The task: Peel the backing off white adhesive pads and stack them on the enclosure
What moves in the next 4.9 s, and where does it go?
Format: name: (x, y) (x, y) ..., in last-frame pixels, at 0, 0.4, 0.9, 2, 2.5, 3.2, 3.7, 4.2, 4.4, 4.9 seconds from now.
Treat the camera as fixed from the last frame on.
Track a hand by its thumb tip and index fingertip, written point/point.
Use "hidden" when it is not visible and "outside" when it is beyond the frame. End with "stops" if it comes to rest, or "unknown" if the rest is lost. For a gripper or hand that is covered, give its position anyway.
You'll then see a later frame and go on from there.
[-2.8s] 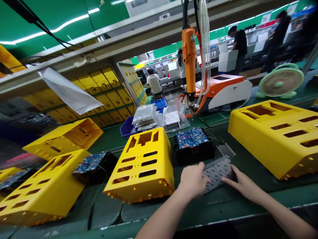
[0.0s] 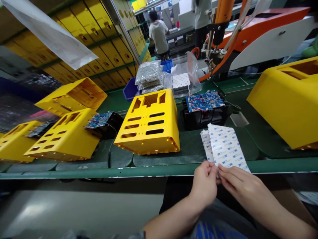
stack of white adhesive pads with blue-printed backing: (206, 144) (209, 143) (208, 142) (211, 141) (220, 139) (221, 137) (224, 143) (227, 149) (210, 141) (209, 143)
white adhesive pad with window: (227, 149) (238, 145) (234, 142) (248, 147) (277, 158) (317, 131) outside outside stops
white adhesive pad with window: hidden hidden hidden hidden hidden hidden hidden hidden (239, 147) (233, 150)
left hand: (221, 165)/(220, 169) (222, 165)/(220, 167) (225, 166)/(221, 166) (232, 169)/(218, 168) (233, 167)/(221, 167) (237, 156)/(231, 158) unknown
right hand: (225, 180)/(218, 174) (232, 167)/(232, 165) (226, 173)/(224, 167) (236, 173)/(236, 171) unknown

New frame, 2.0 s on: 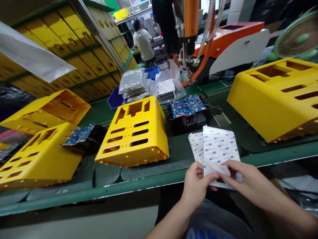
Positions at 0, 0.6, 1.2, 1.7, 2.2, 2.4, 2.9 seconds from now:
stack of white adhesive pads with blue-printed backing: (197, 147) (205, 143) (205, 141) (209, 147) (212, 153) (196, 146) (195, 148)
white adhesive pad with window: (220, 154) (245, 163) (270, 136) outside (314, 95) stops
white adhesive pad with window: hidden hidden hidden hidden hidden (220, 150) (215, 154)
left hand: (217, 173)/(205, 174) (218, 170)/(207, 171) (220, 159)/(216, 162) unknown

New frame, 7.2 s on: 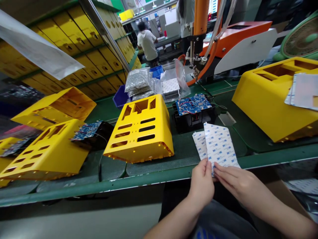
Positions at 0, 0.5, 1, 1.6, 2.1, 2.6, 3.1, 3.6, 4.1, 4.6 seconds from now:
stack of white adhesive pads with blue-printed backing: (200, 143) (200, 144) (201, 143) (204, 141) (203, 138) (209, 138) (214, 151) (216, 151) (200, 142) (201, 143)
white adhesive pad with window: (221, 147) (222, 146) (222, 145) (232, 153) (227, 153) (246, 152) outside outside stops
left hand: (213, 162)/(217, 160) (216, 162)/(219, 160) (223, 166)/(220, 157) (220, 163)/(212, 167) (213, 156)/(207, 160) (231, 160)/(223, 164) (205, 157)/(199, 157) (207, 152)/(202, 157) (217, 160)/(212, 157) (215, 161)/(217, 157)
right hand: (223, 179)/(214, 172) (222, 173)/(218, 172) (234, 161)/(234, 161) (250, 166)/(251, 157) unknown

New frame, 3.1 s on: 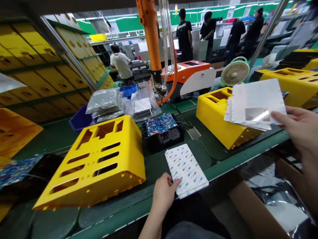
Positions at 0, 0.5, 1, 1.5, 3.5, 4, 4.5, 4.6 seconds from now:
stack of white adhesive pads with blue-printed backing: (185, 170) (185, 171) (169, 164) (171, 165) (178, 160) (185, 171) (185, 172) (182, 172)
white adhesive pad with window: (257, 102) (236, 115) (236, 115) (236, 115) (236, 115) hidden hidden hidden
white adhesive pad with window: hidden hidden (186, 166) (188, 165) (207, 169) (253, 105) (232, 117) (232, 117)
left hand: (177, 180)/(172, 181) (176, 175)/(173, 180) (184, 183)/(182, 179) (183, 184)/(186, 178) (192, 181)/(192, 176) (178, 181)/(172, 185) (176, 180)/(168, 189) (177, 179)/(171, 188)

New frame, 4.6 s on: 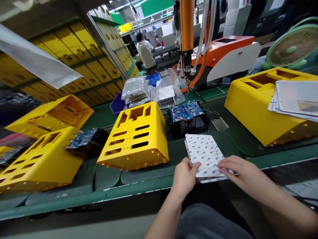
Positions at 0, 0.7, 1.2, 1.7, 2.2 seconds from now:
stack of white adhesive pads with blue-printed backing: (206, 157) (191, 149) stops
left hand: (200, 163)/(193, 169) (205, 167)/(204, 166) (206, 169)/(207, 169) (209, 170)/(208, 169) (216, 175)/(210, 167)
right hand: (223, 169)/(218, 167) (213, 177)/(205, 174) (214, 180)/(207, 176) (217, 174)/(214, 173) (222, 171)/(223, 172)

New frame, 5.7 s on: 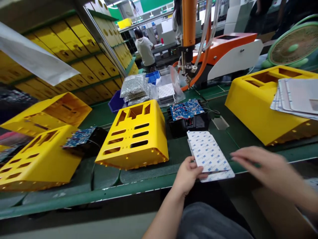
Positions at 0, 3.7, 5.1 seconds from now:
stack of white adhesive pads with blue-printed backing: (210, 156) (210, 156) (194, 148)
left hand: (206, 168)/(200, 160) (197, 161)/(194, 163) (206, 166)/(206, 159)

